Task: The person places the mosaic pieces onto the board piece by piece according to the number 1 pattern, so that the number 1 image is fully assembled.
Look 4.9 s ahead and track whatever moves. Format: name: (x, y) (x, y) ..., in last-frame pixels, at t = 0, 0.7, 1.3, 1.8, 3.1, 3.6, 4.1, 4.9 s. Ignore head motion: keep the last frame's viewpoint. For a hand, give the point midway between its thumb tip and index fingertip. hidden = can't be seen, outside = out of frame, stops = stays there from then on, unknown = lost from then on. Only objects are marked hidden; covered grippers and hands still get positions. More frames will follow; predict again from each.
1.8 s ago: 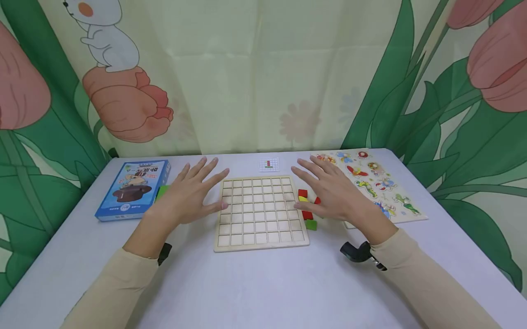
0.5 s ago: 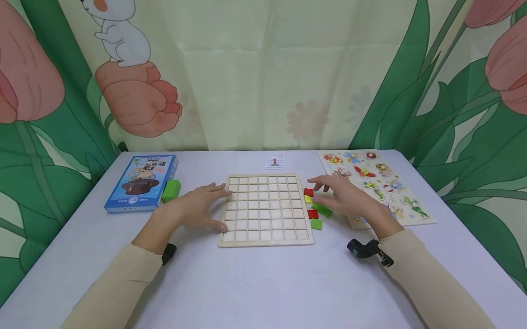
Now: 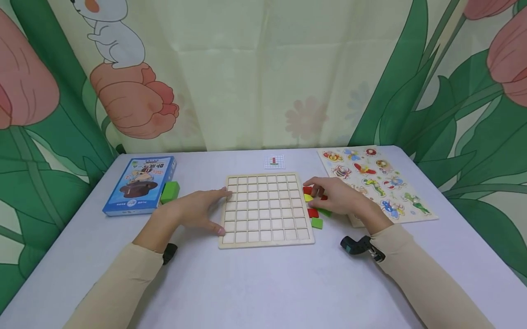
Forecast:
yellow mosaic tile: (308, 197) (308, 197) (310, 195) (305, 189) (270, 174) (260, 175) (252, 181) (253, 187)
right hand: (309, 197) (309, 199) (311, 196) (309, 186) (274, 175) (264, 177) (255, 183) (254, 186)

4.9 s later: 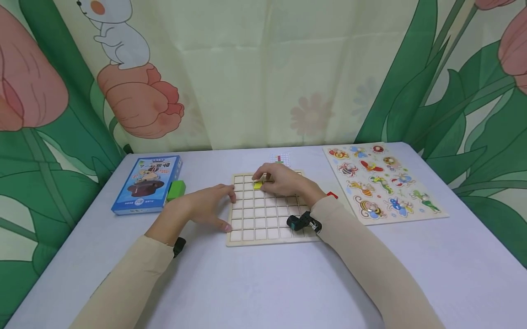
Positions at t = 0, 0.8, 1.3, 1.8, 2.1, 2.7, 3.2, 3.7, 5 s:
right hand: (260, 184) (260, 184) (261, 184) (271, 184) (283, 183) (299, 180) (319, 178) (333, 183) (340, 184)

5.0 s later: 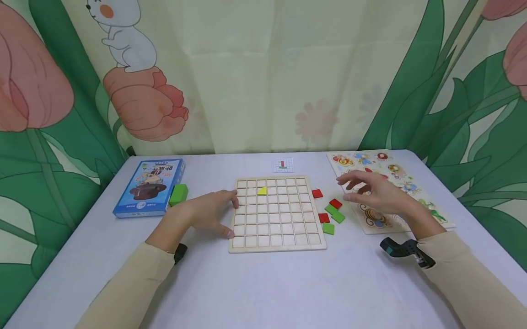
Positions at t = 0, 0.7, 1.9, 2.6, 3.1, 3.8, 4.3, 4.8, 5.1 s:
red square mosaic tile: (335, 204) (335, 204) (334, 191) (325, 178) (309, 175) (286, 175) (276, 176) (273, 177) (270, 183)
right hand: (345, 190) (340, 201) (339, 194) (328, 181) (313, 179) (289, 178) (278, 179) (275, 181) (273, 186)

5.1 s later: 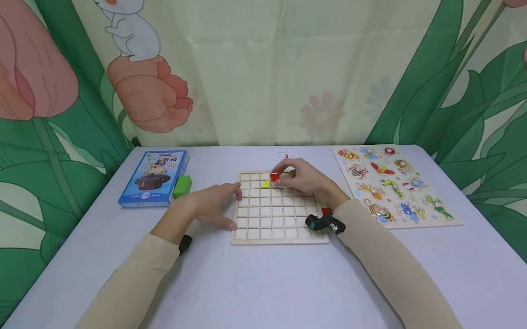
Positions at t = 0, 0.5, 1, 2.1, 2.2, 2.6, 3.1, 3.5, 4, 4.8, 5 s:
right hand: (276, 180) (277, 182) (278, 182) (301, 175) (304, 175) (314, 180) (323, 181) (327, 180) stops

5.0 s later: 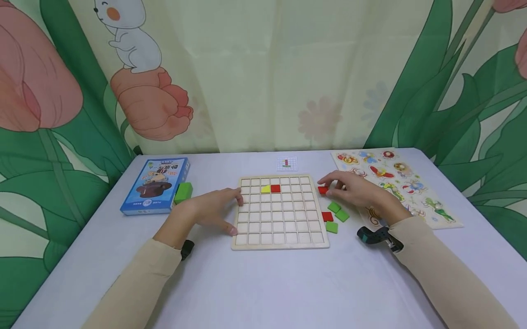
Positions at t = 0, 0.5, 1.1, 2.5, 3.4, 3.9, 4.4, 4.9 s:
red square mosaic tile: (323, 190) (321, 183) (312, 183) (280, 185) (275, 197) stops
right hand: (326, 188) (326, 187) (316, 186) (283, 186) (278, 196) (278, 196) (287, 199) (301, 201)

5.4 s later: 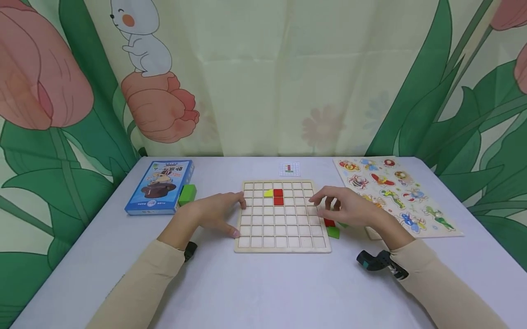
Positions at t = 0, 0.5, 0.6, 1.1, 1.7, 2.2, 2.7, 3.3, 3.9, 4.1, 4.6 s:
red square mosaic tile: (329, 222) (329, 222) (329, 222) (329, 220) (327, 210) (324, 206) (317, 201) (303, 197) (290, 196) (286, 198) (279, 202)
right hand: (317, 209) (331, 217) (331, 218) (332, 219) (332, 211) (328, 208) (321, 204) (306, 199) (292, 198) (288, 200) (281, 204)

